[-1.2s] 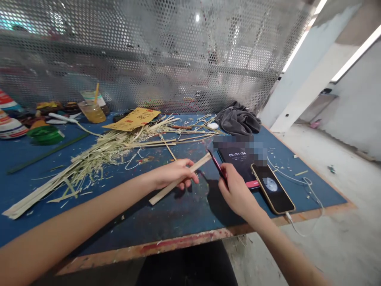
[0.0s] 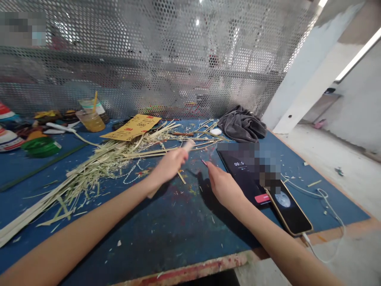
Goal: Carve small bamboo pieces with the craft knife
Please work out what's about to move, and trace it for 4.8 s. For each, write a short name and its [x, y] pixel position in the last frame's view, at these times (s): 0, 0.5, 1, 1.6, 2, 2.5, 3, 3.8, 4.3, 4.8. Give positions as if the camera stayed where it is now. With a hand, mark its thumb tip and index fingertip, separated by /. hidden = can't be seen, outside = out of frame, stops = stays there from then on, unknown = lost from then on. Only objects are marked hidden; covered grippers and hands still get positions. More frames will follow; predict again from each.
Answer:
flat pale bamboo strip: [170, 168] [173, 163] [155, 151] [170, 186] [200, 198] [194, 200] [207, 208] [172, 205] [177, 225] [179, 227]
pink craft knife: [210, 168] [206, 162] [217, 167] [214, 168] [214, 168] [214, 168] [214, 168] [213, 168] [223, 173] [216, 192]
left hand: [184, 146]/[182, 157] [190, 153]/[185, 166] [170, 137]/[170, 147] [201, 186]/[189, 200] [213, 200]/[196, 217] [211, 205]/[194, 217] [219, 202]/[212, 218] [194, 196]/[187, 213] [195, 194]/[191, 180] [191, 210]/[201, 197]
right hand: [213, 174]/[205, 164] [209, 170]/[203, 156] [219, 172]/[212, 160] [203, 181]/[214, 195] [220, 189]/[233, 216] [215, 195]/[232, 218] [212, 190]/[228, 221] [215, 176]/[217, 175] [228, 181]/[224, 179] [227, 200]/[210, 185]

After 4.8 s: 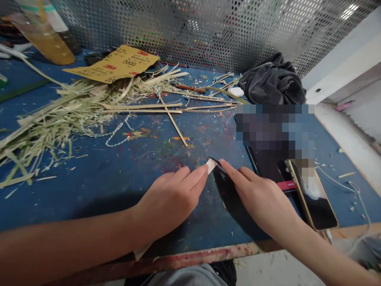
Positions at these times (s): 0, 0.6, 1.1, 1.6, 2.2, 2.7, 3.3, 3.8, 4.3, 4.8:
flat pale bamboo strip: [177, 207] [181, 205] [185, 204] [187, 207] [183, 188] [188, 196] [204, 155] [238, 124] [248, 136] [239, 139]
pink craft knife: [226, 169] [224, 174] [221, 171] [228, 183] [243, 153] [237, 136] [237, 136] [237, 136] [237, 136] [241, 133]
left hand: [194, 188]/[207, 174] [197, 189]/[211, 174] [199, 188]/[212, 174] [199, 188]/[211, 175] [201, 184]/[213, 175] [188, 197]/[206, 195] [240, 113]/[205, 164] [275, 98]/[236, 134] [292, 103]/[237, 138] [282, 114]/[232, 140]
right hand: [239, 182]/[221, 161] [243, 190]/[219, 167] [234, 187]/[217, 167] [244, 203]/[226, 179] [243, 178]/[241, 159] [201, 204]/[221, 206] [201, 176]/[231, 198] [244, 136]/[259, 172] [243, 143]/[257, 175] [232, 146]/[248, 176]

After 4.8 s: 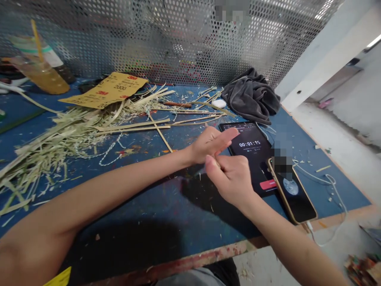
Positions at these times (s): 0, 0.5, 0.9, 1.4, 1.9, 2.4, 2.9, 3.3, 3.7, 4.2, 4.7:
flat pale bamboo strip: [214, 151] [154, 168] [125, 211] [139, 193] [144, 226] [147, 220] [195, 221] [196, 227] [206, 222] [206, 222] [212, 229]
pink craft knife: [225, 142] [227, 139] [207, 154] [210, 148] [210, 152] [225, 169] [331, 199] [274, 213] [265, 214] [263, 221] [268, 219]
left hand: [242, 129]/[211, 151] [177, 170]/[168, 165] [185, 182]/[178, 187] [183, 162]/[188, 167] [155, 224]/[175, 202] [177, 218]/[196, 209] [220, 227]/[236, 221] [222, 221]/[235, 203] [232, 221]/[245, 204] [233, 217]/[244, 205] [242, 221]/[249, 207]
right hand: [209, 157]/[225, 181] [220, 149]/[211, 146] [208, 161]/[200, 152] [213, 154]/[207, 151] [212, 161]/[204, 154] [227, 174]/[221, 169] [331, 204]/[317, 193] [277, 225]/[268, 212] [270, 227]/[262, 214] [265, 227]/[257, 212] [273, 230]/[262, 217]

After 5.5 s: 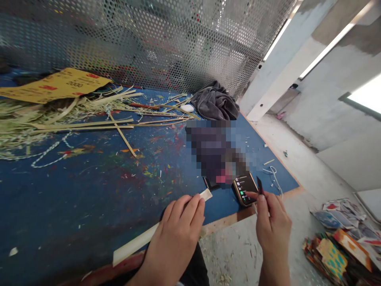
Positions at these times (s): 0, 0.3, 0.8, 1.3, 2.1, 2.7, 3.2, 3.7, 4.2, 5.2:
flat pale bamboo strip: [162, 226] [162, 226] [164, 226] [168, 224] [170, 219] [170, 221] [171, 219] stops
pink craft knife: [262, 197] [265, 200] [217, 200] [214, 198] [220, 211] [216, 201] [216, 205] [220, 200] [215, 197] [222, 178]
left hand: [197, 215]/[204, 200] [198, 215]/[205, 201] [213, 229]/[206, 202] [201, 225]/[206, 202] [206, 225]/[207, 202] [203, 225]/[207, 204] [203, 224]/[208, 202] [206, 227]/[207, 201] [206, 229]/[208, 204] [201, 213]/[196, 196]
right hand: [259, 196]/[249, 192] [263, 203]/[252, 200] [224, 208]/[221, 214] [218, 212]/[216, 212] [231, 233]/[226, 233] [217, 210]/[218, 214] [222, 222]/[220, 219] [227, 217]/[227, 213] [222, 213]/[222, 208] [215, 188]/[212, 162]

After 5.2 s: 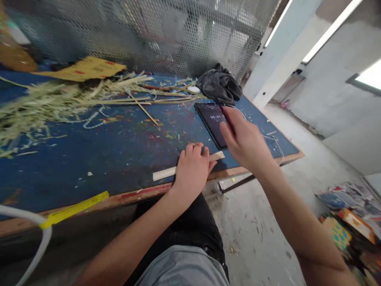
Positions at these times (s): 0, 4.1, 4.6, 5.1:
flat pale bamboo strip: [188, 166] [187, 160] [218, 175] [200, 175]
pink craft knife: [227, 121] [177, 110] stops
left hand: [211, 161]/[207, 150] [234, 183]/[211, 201] [219, 181]/[225, 185] [181, 148]/[201, 165]

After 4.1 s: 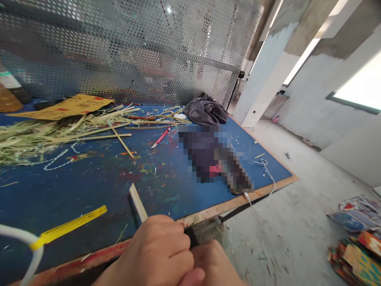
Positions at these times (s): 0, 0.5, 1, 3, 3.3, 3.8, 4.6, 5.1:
flat pale bamboo strip: [146, 221] [173, 254] [165, 237] [170, 273] [172, 242] outside hidden hidden
left hand: [198, 261]/outside outside/[185, 268] [137, 206]/[167, 222] outside outside outside outside outside

